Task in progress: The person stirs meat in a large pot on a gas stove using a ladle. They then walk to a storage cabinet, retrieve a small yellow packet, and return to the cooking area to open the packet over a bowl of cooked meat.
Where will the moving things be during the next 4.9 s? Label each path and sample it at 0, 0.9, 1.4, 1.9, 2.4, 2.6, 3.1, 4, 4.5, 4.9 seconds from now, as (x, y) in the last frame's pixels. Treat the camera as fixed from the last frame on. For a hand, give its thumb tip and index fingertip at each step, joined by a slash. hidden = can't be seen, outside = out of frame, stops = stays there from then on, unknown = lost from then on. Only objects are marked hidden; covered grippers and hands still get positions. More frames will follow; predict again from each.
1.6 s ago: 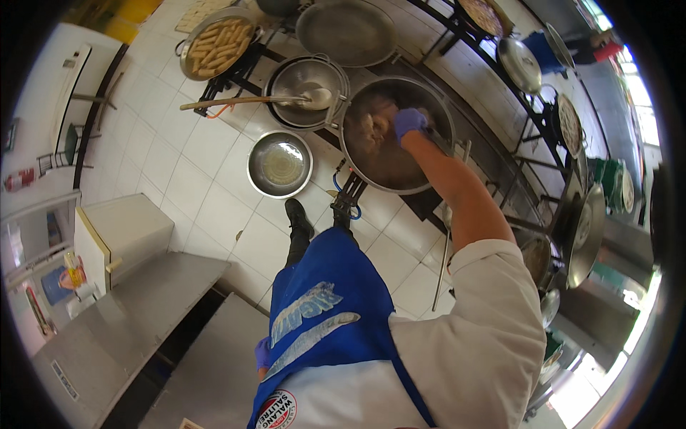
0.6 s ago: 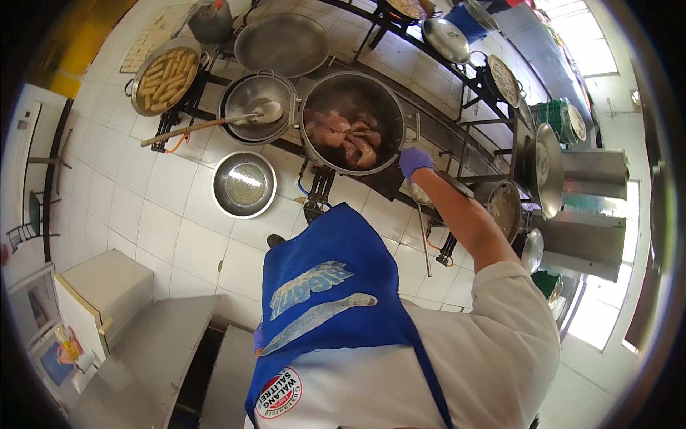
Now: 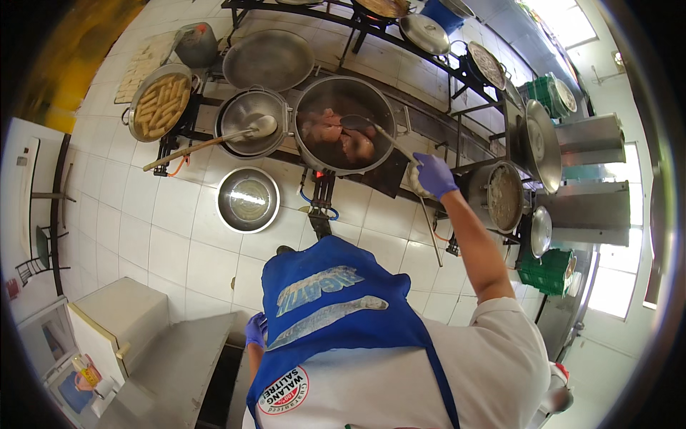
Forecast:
long metal ladle: (405, 152) (384, 130) (385, 125) (375, 116) (368, 113) (381, 125) (391, 133) (378, 133) (387, 136) (392, 136)
left hand: (258, 317)/(262, 312) (269, 338)/(272, 336) (268, 324)/(271, 320) (294, 346)/(298, 342) (329, 358)/(329, 354) (313, 347)/(316, 343) (261, 319)/(265, 316) (241, 299)/(242, 297) (252, 315)/(251, 312) (266, 336)/(263, 332)
right hand: (421, 164)/(417, 157) (376, 125)/(378, 127) (384, 128)/(381, 122) (337, 115)/(339, 115) (336, 120)/(339, 121) (343, 126)/(345, 127) (402, 149)/(399, 139) (377, 143)/(380, 148) (384, 156)/(393, 158) (409, 152)/(420, 152)

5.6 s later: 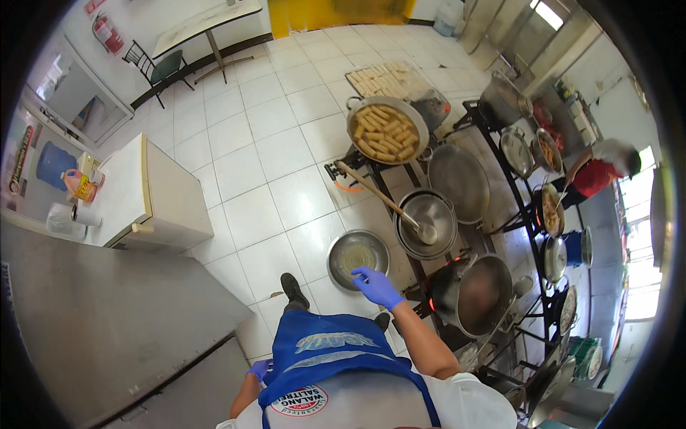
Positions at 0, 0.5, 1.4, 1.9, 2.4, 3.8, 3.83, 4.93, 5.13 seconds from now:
left hand: (270, 355)/(267, 351) (208, 218)/(214, 220) (218, 130)/(218, 133) (272, 0)/outside outside outside outside outside outside
right hand: (357, 280)/(357, 272) (369, 278)/(369, 283) (292, 59)/(294, 63) (331, 67)/(340, 72) outside outside outside outside outside

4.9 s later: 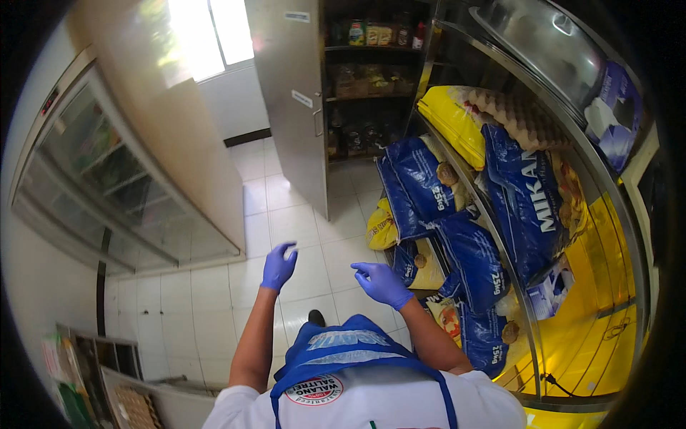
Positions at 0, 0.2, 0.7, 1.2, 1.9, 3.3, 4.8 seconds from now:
stainless steel cabinet door: (294, 102) (294, 102) (277, 97) (199, 111) (218, 118) (236, 83) (236, 83)
left hand: (296, 251)/(292, 244) (326, 159)/(327, 150) (325, 117)/(325, 116) (277, 138)/(275, 141) (243, 144)/(245, 136) (341, 60)/(342, 48) (341, 61)/(341, 49)
right hand: (359, 273)/(356, 266) (358, 224)/(356, 218) (338, 97)/(337, 88) (311, 98)/(306, 96) (320, 90)/(319, 91) (368, 92)/(368, 90) (369, 94)/(372, 93)

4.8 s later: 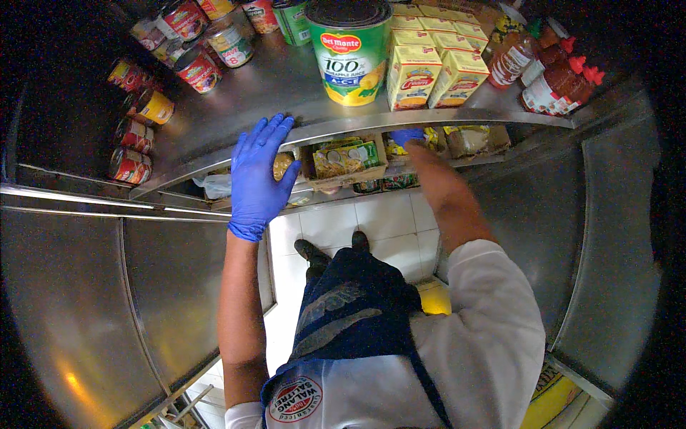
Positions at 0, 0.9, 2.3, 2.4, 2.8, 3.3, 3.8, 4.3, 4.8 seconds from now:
small yellow packet: hidden (416, 144) outside outside outside outside outside outside outside
left hand: (297, 163)/(292, 120) (300, 164)/(293, 128) outside outside outside outside outside outside outside
right hand: (390, 118)/(395, 112) (423, 143)/(424, 141) outside outside outside outside outside outside outside

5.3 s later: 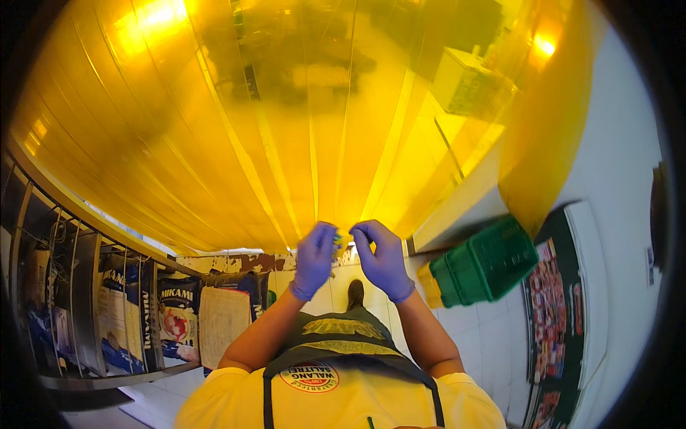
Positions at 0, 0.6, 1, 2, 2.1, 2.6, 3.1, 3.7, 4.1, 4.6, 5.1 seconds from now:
yellow plastic strip curtain: (300, 123) (311, 95) (331, 112) hidden hidden hidden hidden hidden hidden hidden outside
small yellow packet: (337, 247) (344, 120) (279, 59) (370, 33) (371, 30) (393, 19) (406, 16) (405, 11) (404, 7) (395, 3) (382, 1)
left hand: (332, 229)/(335, 234) (342, 104)/(346, 111) (272, 50)/(278, 54) (369, 30)/(367, 33) (370, 27)/(369, 30) (393, 16)/(394, 19) (406, 14)/(406, 17) (404, 9)/(405, 11) (403, 6)/(403, 7) (394, 2)/(393, 3) outside/(380, 0)
right hand: (358, 234)/(356, 231) (356, 96)/(355, 79) (423, 73)/(424, 61) (370, 33)/(371, 36) (371, 29)/(372, 33) (394, 17)/(393, 20) (407, 15)/(406, 18) (407, 10)/(407, 12) (405, 6)/(406, 8) (395, 2)/(396, 4) outside/(382, 1)

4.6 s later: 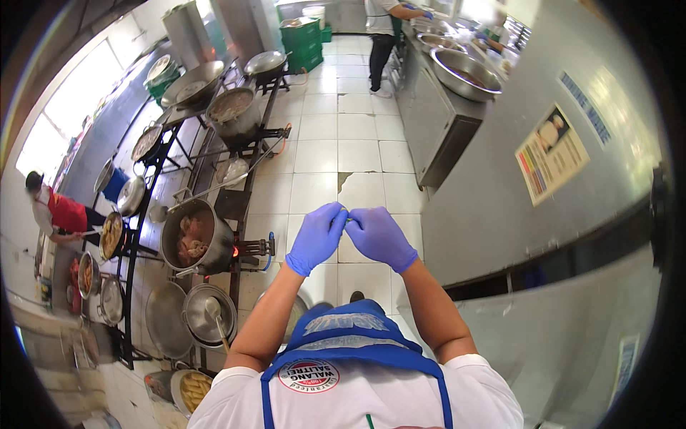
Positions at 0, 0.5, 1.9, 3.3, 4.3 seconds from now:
small yellow packet: (349, 219) (322, 125) (292, 48) (294, 55) (268, 74)
left hand: (344, 213)/(342, 218) (313, 109)/(318, 116) (286, 45)/(285, 48) (295, 53)/(296, 52) (264, 71)/(264, 71)
right hand: (350, 222)/(352, 226) (321, 118)/(324, 126) (292, 42)/(295, 49) (297, 56)/(299, 61) (270, 70)/(270, 71)

